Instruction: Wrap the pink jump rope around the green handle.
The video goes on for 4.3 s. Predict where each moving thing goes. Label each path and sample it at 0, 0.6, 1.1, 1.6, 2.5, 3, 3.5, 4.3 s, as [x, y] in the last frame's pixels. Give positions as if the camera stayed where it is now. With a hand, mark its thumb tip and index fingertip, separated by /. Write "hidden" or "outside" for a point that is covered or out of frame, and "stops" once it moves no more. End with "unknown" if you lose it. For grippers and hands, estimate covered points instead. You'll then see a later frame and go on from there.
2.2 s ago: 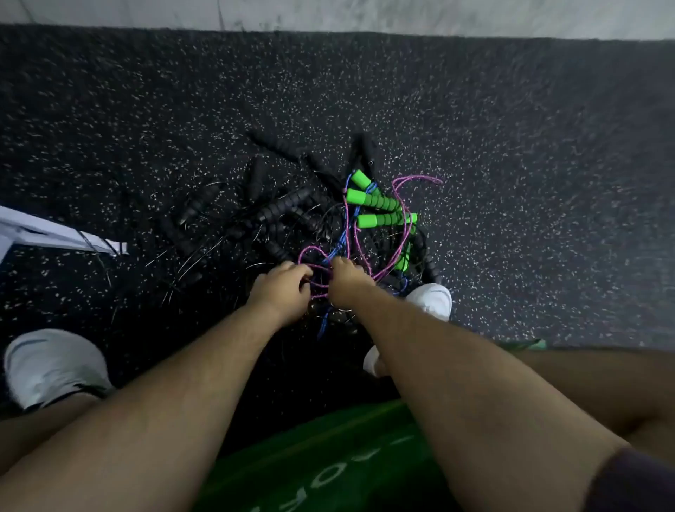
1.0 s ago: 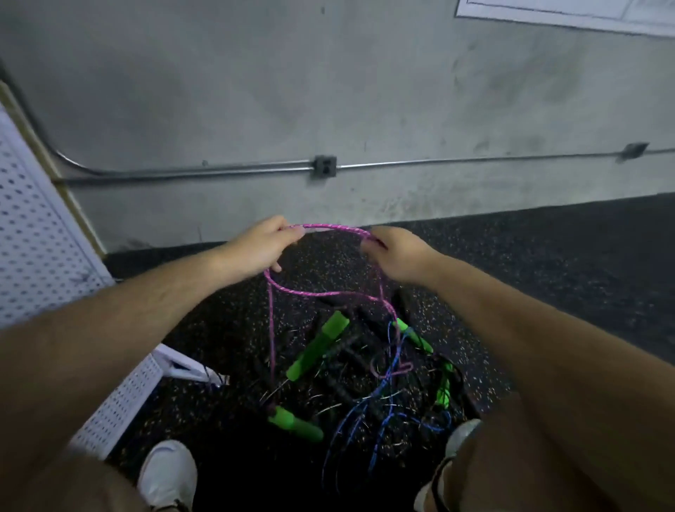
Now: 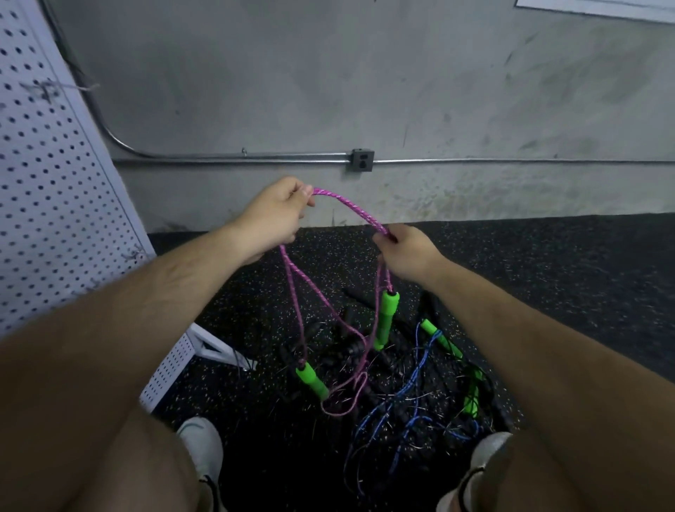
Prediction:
pink jump rope with green handles: [332, 308] [314, 303] [337, 309] [349, 313] [357, 318] [366, 368] [352, 371] [335, 373]
left hand: [305, 185]/[310, 203] [318, 176]/[334, 191] [342, 237]/[348, 255] [338, 194]/[351, 212] [345, 266]/[348, 268] [364, 340]/[370, 352] [342, 332]/[346, 343] [313, 343]/[321, 351]
right hand: [378, 239]/[382, 248] [315, 232]/[313, 244] [351, 195]/[345, 209] [307, 288]/[308, 281] [361, 220]/[357, 241] [408, 330]/[410, 336] [358, 377]/[361, 381] [346, 366]/[346, 363]

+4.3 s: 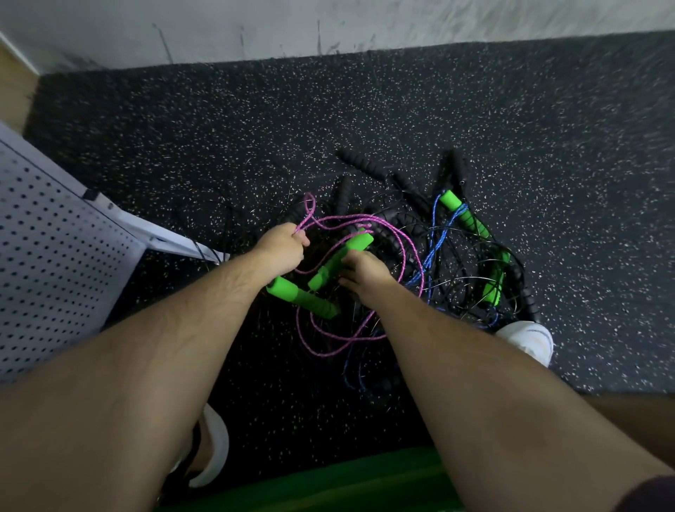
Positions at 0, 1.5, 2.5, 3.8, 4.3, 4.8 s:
pink jump rope with green handles: [329, 270] [300, 185] [291, 155] [247, 42] [318, 0] outside
left hand: [296, 233]/[308, 244] outside/[364, 9] outside outside [333, 77]/outside [323, 35]/outside
right hand: [343, 260]/[344, 255] outside outside [181, 39]/outside [389, 81]/outside [365, 34]/outside

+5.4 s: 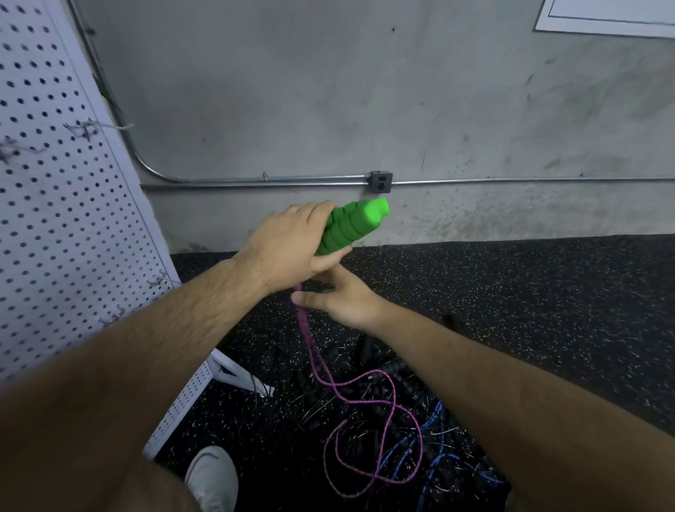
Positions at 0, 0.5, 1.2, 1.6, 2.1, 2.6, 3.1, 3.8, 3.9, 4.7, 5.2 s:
pink jump rope with green handles: [337, 232] [300, 231] [362, 261] [370, 251] [375, 252] [372, 259] [370, 265] [375, 261] [372, 259] [364, 249] [373, 288]
left hand: [343, 251]/[327, 213] [295, 253]/[295, 210] [349, 274]/[362, 216] [361, 277]/[369, 219] [368, 273]/[370, 216] [358, 278]/[378, 242] [332, 286]/[371, 252] [355, 280]/[369, 219] [352, 275]/[362, 216] [330, 267]/[348, 210] [346, 297]/[372, 246]
right hand: [287, 297]/[295, 269] [312, 281]/[317, 294] [375, 221]/[384, 236] [401, 215]/[403, 225] [409, 219]/[399, 232] [407, 228]/[390, 249] [391, 271]/[410, 246] [392, 263]/[407, 245] [392, 268]/[405, 244] [371, 277]/[368, 299] [398, 257]/[405, 261]

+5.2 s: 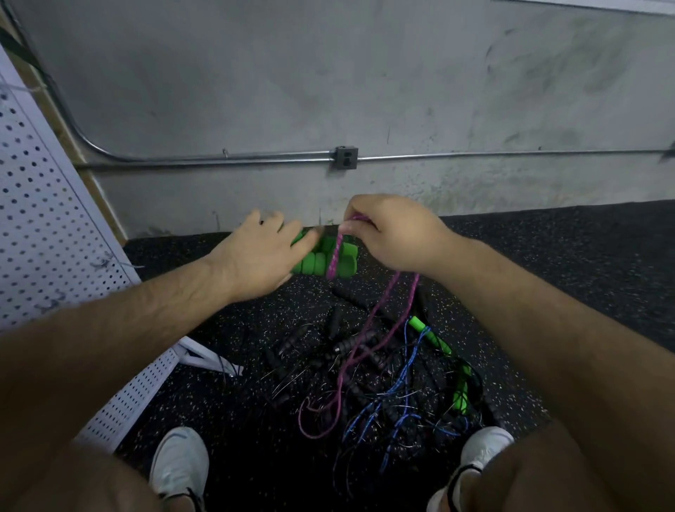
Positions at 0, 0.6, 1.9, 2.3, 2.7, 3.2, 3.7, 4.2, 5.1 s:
pink jump rope with green handles: [322, 258] [324, 227] [327, 238] [294, 235] [323, 264] [338, 251] [326, 253] [346, 249] [333, 226]
left hand: [297, 268]/[320, 216] [288, 248]/[301, 183] [298, 258]/[315, 196] [273, 251]/[284, 194] [290, 278]/[308, 226] [306, 269]/[313, 209] [308, 265]/[313, 215] [311, 275]/[334, 214] [313, 249]/[293, 197]
right hand: [342, 224]/[350, 229] [332, 252]/[327, 266] [339, 239]/[340, 243] [282, 283]/[283, 306] [337, 218]/[344, 225] [323, 279]/[324, 301] [327, 229]/[340, 234] [364, 217]/[363, 222] [317, 266]/[314, 291]

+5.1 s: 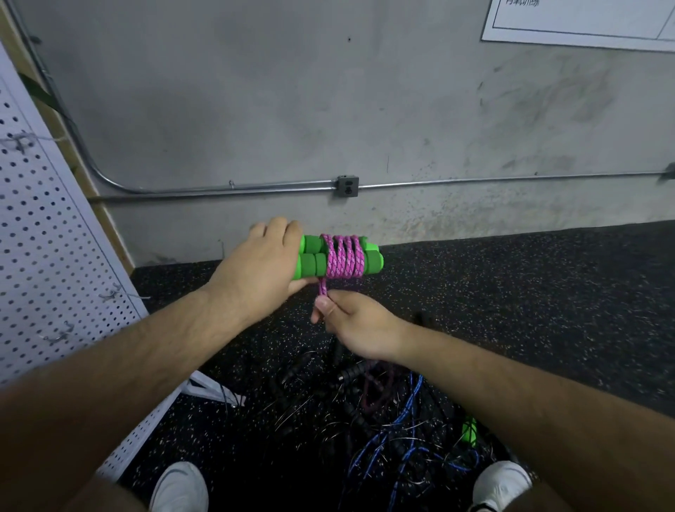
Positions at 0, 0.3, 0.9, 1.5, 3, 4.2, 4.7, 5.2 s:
pink jump rope with green handles: [333, 258] [316, 257] [311, 206] [284, 224] [303, 233] [310, 241] [299, 273] [309, 294]
left hand: [314, 281]/[295, 231] [294, 282]/[290, 229] [330, 232]/[315, 230] [278, 235]/[286, 185] [312, 255]/[297, 198] [310, 267]/[315, 200] [300, 288]/[313, 238] [322, 289]/[332, 276]
right hand: [318, 297]/[316, 322] [319, 270]/[328, 290] [328, 254]/[328, 272] [297, 266]/[290, 248] [331, 248]/[322, 229] [323, 250]/[318, 242] [306, 270]/[298, 267] [325, 256]/[322, 251]

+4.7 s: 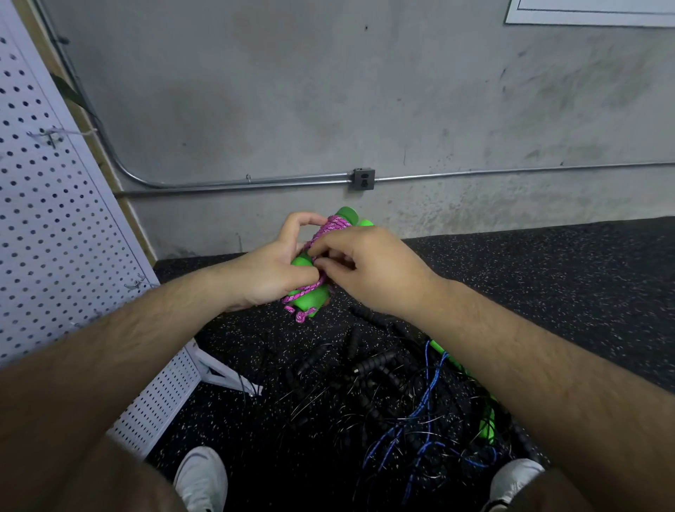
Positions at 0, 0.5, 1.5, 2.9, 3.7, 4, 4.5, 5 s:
pink jump rope with green handles: [316, 264] [326, 285] [322, 275] [245, 371] outside outside outside outside
left hand: [317, 278]/[330, 229] [340, 279]/[349, 267] [308, 248]/[306, 230] [238, 331]/[245, 331] [270, 500]/[276, 491] outside/[272, 503] outside/[256, 511] outside
right hand: [323, 260]/[315, 258] [342, 247]/[339, 242] [340, 232]/[343, 234] [261, 340]/[246, 344] [288, 503]/[276, 499] outside outside outside

